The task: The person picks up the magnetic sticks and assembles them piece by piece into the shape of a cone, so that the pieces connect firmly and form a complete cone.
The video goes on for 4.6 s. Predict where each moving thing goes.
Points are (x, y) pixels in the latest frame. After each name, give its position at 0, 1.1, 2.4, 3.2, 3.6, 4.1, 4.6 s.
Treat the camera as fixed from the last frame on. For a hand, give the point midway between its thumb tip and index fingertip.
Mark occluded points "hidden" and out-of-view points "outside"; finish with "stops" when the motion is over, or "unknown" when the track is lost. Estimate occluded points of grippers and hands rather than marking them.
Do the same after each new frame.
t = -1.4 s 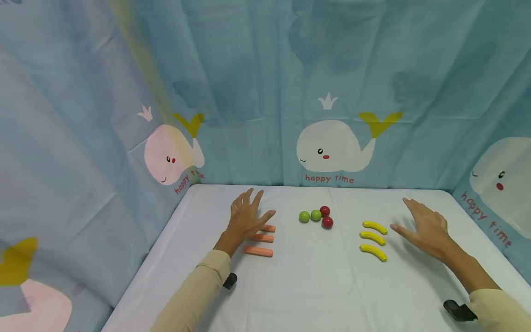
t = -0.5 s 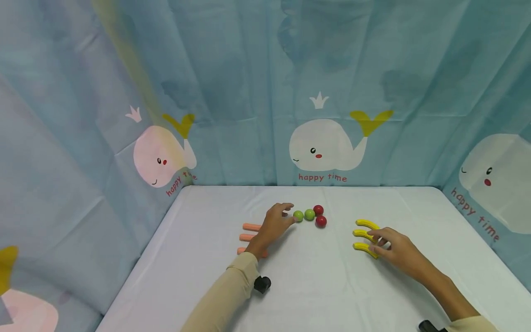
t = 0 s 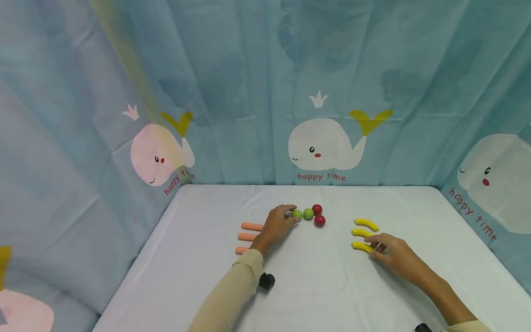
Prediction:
green magnetic ball: (297, 215) (295, 215) (311, 238) (320, 248) stops
curved yellow magnetic stick: (365, 247) (369, 246) (350, 244) (342, 251) (340, 253) (340, 257) (336, 267)
left hand: (293, 214) (290, 216) (308, 240) (318, 249) (319, 252) stops
right hand: (364, 252) (367, 251) (347, 249) (339, 256) (336, 258) (334, 261) (330, 260)

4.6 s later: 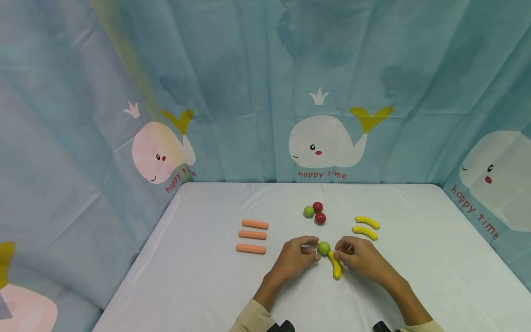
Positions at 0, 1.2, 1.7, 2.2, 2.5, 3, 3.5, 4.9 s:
green magnetic ball: (324, 248) (328, 253) (329, 254) (326, 257) (328, 258) stops
curved yellow magnetic stick: (336, 265) (313, 259) (312, 258) hidden hidden hidden hidden hidden
curved yellow magnetic stick: (366, 231) (366, 231) (366, 231) (366, 231) (366, 231) (365, 233) (366, 240) (338, 249)
left hand: (316, 251) (307, 255) (310, 253) (322, 258) (324, 260) stops
right hand: (330, 257) (325, 256) (325, 256) (327, 252) (348, 234) (357, 236) (360, 243) (333, 246)

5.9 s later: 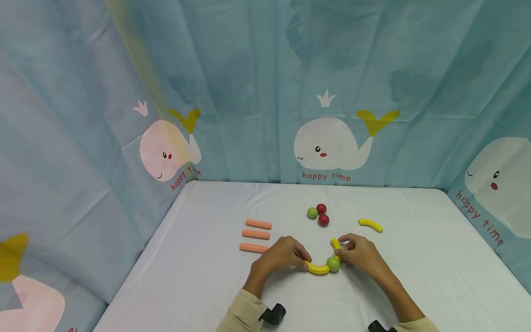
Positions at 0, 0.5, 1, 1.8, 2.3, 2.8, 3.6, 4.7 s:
green magnetic ball: (334, 264) (340, 264) (344, 264) stops
curved yellow magnetic stick: (318, 269) (332, 279) (347, 283) stops
left hand: (305, 269) (321, 283) (336, 293) (332, 267) (308, 222) (306, 211) stops

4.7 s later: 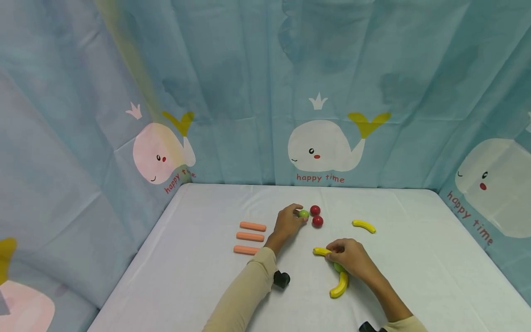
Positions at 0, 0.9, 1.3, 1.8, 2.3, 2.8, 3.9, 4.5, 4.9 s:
green magnetic ball: (338, 267) (339, 267) (339, 266) (338, 266) (337, 267) (337, 267) (337, 269) (333, 275) (327, 279)
green magnetic ball: (304, 215) (300, 220) (304, 232) (307, 242) (310, 244) (311, 245) (310, 246) (314, 246) (322, 247)
curved yellow magnetic stick: (341, 287) (339, 286) (336, 286) (333, 286) (332, 285) (332, 286) (333, 286) (321, 287) (311, 283)
curved yellow magnetic stick: (326, 253) (327, 250) (328, 249) (329, 248) (329, 248) (329, 249) hidden (329, 258) (333, 264)
left hand: (300, 215) (298, 220) (301, 234) (306, 244) (309, 247) (309, 247) (322, 294) (310, 291) (302, 279)
right hand: (323, 256) (324, 254) (324, 253) (324, 252) (324, 252) (324, 253) (305, 246) (309, 246) (316, 247)

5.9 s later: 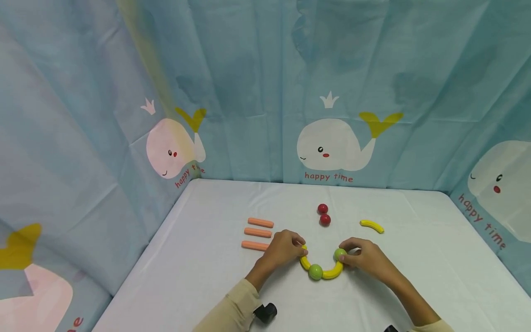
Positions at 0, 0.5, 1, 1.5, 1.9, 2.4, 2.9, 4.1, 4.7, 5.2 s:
green magnetic ball: (315, 272) (305, 260) (302, 253) (302, 253) hidden hidden hidden hidden hidden hidden
green magnetic ball: (340, 255) (338, 261) stops
curved yellow magnetic stick: (304, 262) (301, 247) (302, 240) stops
curved yellow magnetic stick: (334, 272) (323, 270) (316, 268) (317, 269) (317, 269) hidden hidden hidden hidden hidden
curved yellow magnetic stick: (373, 225) (373, 225) (373, 225) (373, 225) (373, 225) (373, 225) (372, 225) (369, 239) (358, 243) (349, 248)
left hand: (302, 251) (300, 239) (302, 234) (311, 233) (328, 252) (333, 265) stops
right hand: (334, 257) (333, 264) (330, 270) (336, 258) (349, 237) (362, 226) (365, 227) (366, 241) (354, 243) (344, 246)

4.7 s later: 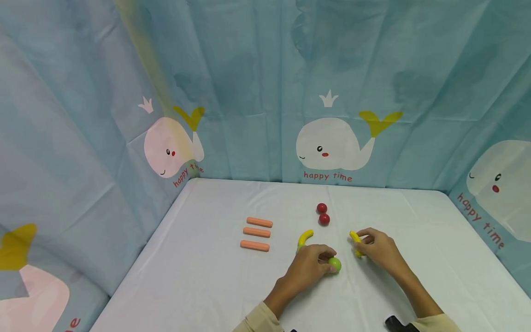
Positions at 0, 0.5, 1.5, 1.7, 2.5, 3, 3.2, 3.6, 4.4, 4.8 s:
green magnetic ball: hidden hidden (297, 252) (297, 252) (302, 253) (306, 260) (309, 263) (319, 270) (321, 270) (318, 267)
green magnetic ball: (334, 265) (335, 263) (334, 263) (334, 263) (334, 263) (338, 261) (341, 259) (345, 255) stops
curved yellow magnetic stick: (304, 237) (302, 237) (301, 238) (301, 238) (303, 238) (302, 243) (303, 247) (307, 257) (312, 257) (311, 253)
curved yellow magnetic stick: hidden hidden hidden hidden (315, 266) (323, 269) (328, 270) (338, 272) stops
curved yellow magnetic stick: (358, 243) (348, 247) (344, 248) (344, 248) (342, 248) (340, 244) stops
left hand: (333, 265) (332, 263) (332, 263) (332, 263) (300, 235) (299, 241) (300, 244) (304, 253) (308, 249) (309, 245)
right hand: (353, 243) (344, 246) (339, 247) (338, 247) (337, 250) (338, 247) stops

